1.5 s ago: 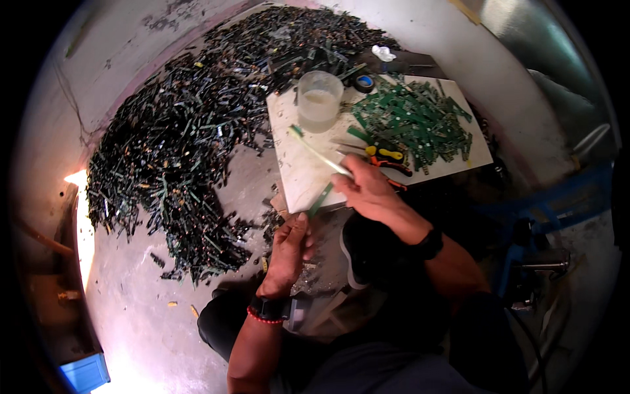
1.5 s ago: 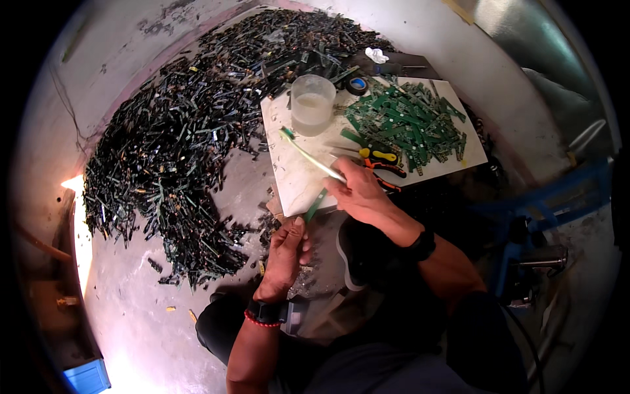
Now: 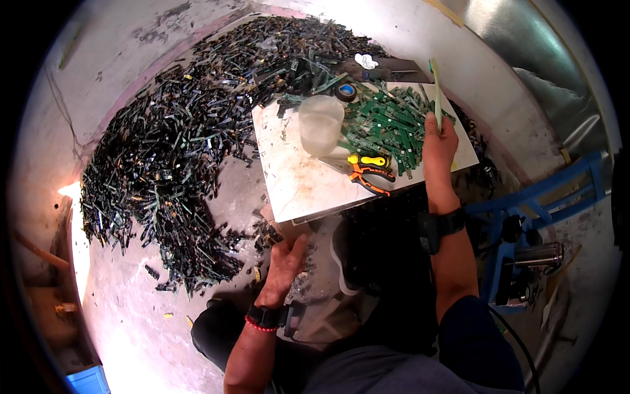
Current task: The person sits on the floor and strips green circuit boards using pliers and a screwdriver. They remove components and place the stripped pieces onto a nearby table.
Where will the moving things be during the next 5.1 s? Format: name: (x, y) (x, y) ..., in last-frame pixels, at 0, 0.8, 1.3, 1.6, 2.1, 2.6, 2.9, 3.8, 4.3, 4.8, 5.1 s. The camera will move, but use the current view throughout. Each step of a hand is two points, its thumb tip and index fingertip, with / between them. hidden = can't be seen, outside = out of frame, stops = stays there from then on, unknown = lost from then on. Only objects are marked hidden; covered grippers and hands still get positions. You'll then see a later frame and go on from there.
pale green toothbrush: (437, 98) (321, 96) (310, 94) (350, 79) (341, 110) (331, 102) stops
left hand: (306, 237)/(306, 255) (309, 242)/(307, 248) (312, 245)/(305, 251) (310, 247)/(306, 248) (313, 255)/(306, 261) (315, 257)/(304, 267) (315, 262)/(305, 271) (289, 279)/(286, 284) (301, 293)/(297, 301) stops
right hand: (429, 115)/(429, 120) (339, 118)/(341, 106) (329, 114)/(331, 100) (354, 102)/(359, 93) (364, 121)/(366, 113) (382, 104)/(381, 98) (321, 151)/(322, 144) (251, 250)/(251, 244) (261, 248)/(256, 241) (257, 247)/(254, 242) (253, 246)/(253, 242)

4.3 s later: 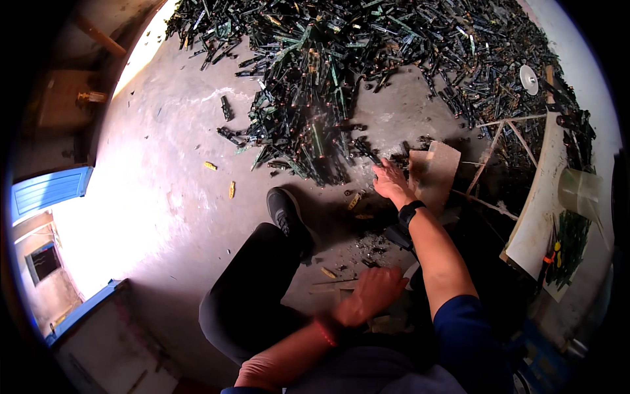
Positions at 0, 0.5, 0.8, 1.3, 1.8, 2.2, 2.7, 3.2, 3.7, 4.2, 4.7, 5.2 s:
green circuit board with dark components: hidden hidden (367, 167) (384, 206) (414, 268) (418, 314) (396, 315) (388, 310) (395, 313) (405, 304) (406, 302) (406, 299)
left hand: (405, 282)/(392, 282) (411, 292)/(401, 291) (412, 290)/(399, 290) (393, 266)/(379, 261) (377, 263)/(376, 254) (388, 295)/(389, 311) (376, 301)/(381, 316) (384, 299)/(386, 317) (384, 304)/(385, 321) (380, 297)/(386, 308) stops
right hand: (375, 179)/(375, 167) (370, 174)/(371, 166) (377, 175)/(380, 172) (400, 217)/(401, 204) (450, 301)/(445, 291) (448, 320)/(438, 315) (420, 313)/(413, 309) (407, 301)/(403, 293) (423, 308)/(417, 303) (429, 304)/(426, 295) (429, 305)/(425, 294) (431, 300)/(427, 288)

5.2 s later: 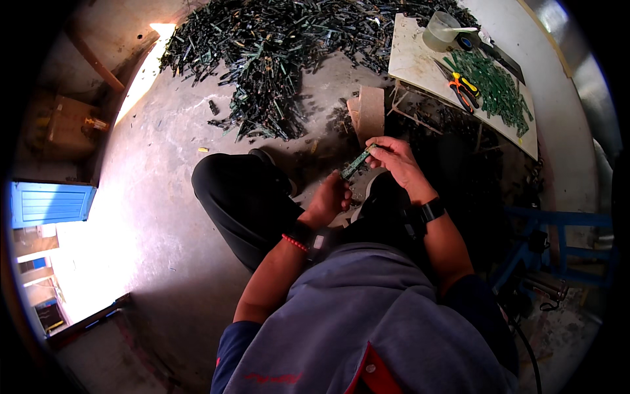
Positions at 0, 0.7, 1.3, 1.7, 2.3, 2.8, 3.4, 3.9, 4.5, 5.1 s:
green circuit board with dark components: (357, 162) (353, 166) (357, 165) (357, 165) (357, 165) (357, 165) (356, 165) (354, 170) (350, 176) (347, 176)
right hand: (374, 148)/(368, 145) (371, 148)/(367, 150) (374, 150)/(366, 147) (375, 149)/(367, 146) (375, 149)/(367, 146) (373, 149)/(366, 146) (372, 149)/(365, 147) (368, 150)/(364, 154) (363, 155)/(363, 160) (360, 153)/(361, 162)

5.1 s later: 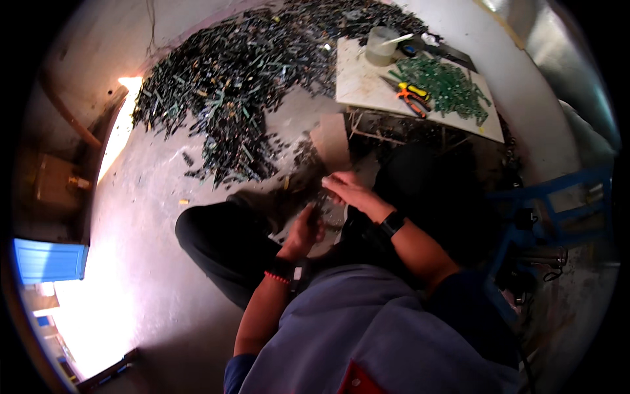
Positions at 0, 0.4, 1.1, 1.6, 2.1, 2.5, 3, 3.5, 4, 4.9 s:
green circuit board with dark components: (318, 206) (317, 206) (313, 205) (317, 205) (312, 206) (316, 206) (313, 206) (308, 205) (307, 199) (299, 203)
orange and black needle-nose pliers: (405, 95) (405, 95) (403, 96) (355, 207) (344, 220) (344, 216) (342, 209) (340, 207) (323, 227) (317, 219)
left hand: (307, 204)/(318, 220) (307, 204)/(316, 220) (304, 203)/(313, 216) (307, 201)/(315, 216) (304, 202)/(313, 217) (307, 202)/(317, 218) (309, 200)/(314, 223) (302, 199)/(313, 219) (292, 194)/(301, 218) (289, 200)/(307, 205)
right hand: (325, 182)/(329, 190) (405, 115)/(415, 104) (408, 113)/(418, 102) (364, 228)/(353, 224) (355, 239)/(357, 237) (361, 230)/(372, 231) (357, 222)/(368, 221) (346, 221)/(356, 221) (329, 232)/(327, 248) (320, 230)/(324, 234)

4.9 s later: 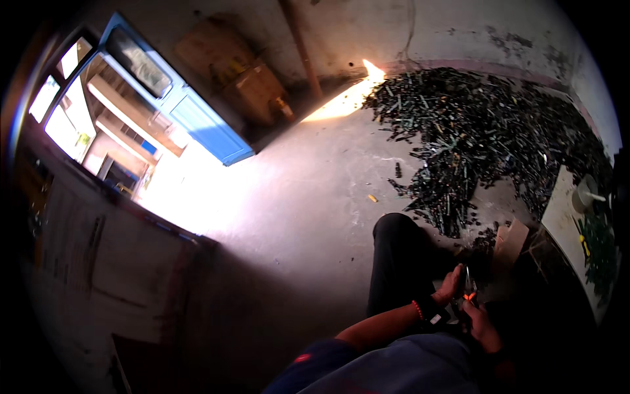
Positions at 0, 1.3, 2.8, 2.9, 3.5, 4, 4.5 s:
orange and black needle-nose pliers: (470, 295) (487, 285) (472, 292) (480, 289) (473, 299) (467, 304) (468, 303)
left hand: (459, 266)/(465, 279) (461, 263)/(463, 283) (451, 264)/(456, 284) (451, 267)/(453, 289) (450, 271)/(454, 290) (451, 268)/(461, 283) (449, 271)/(452, 288)
right hand: (465, 304)/(463, 308) (487, 296)/(495, 286) (467, 302)/(470, 296) (479, 295)/(486, 290) (468, 311)/(473, 301) (464, 314)/(462, 318) (464, 317)/(464, 320)

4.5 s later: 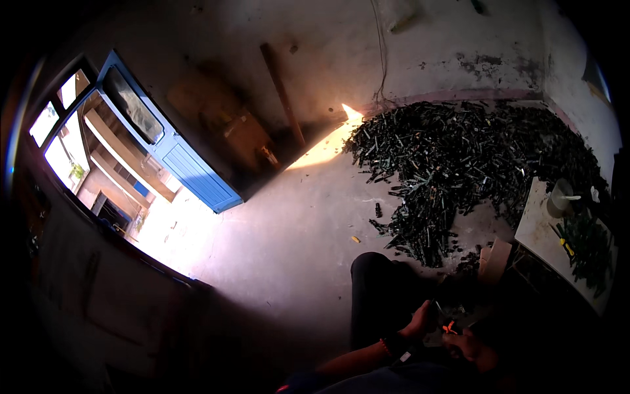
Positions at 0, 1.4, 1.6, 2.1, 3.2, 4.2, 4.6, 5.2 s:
right hand: (445, 340)/(446, 343) (444, 338)/(444, 340) (446, 338)/(449, 338) (448, 338)/(449, 345) (448, 337)/(451, 340) (454, 330)/(458, 333) (450, 335)/(456, 337) (452, 336)/(460, 338)

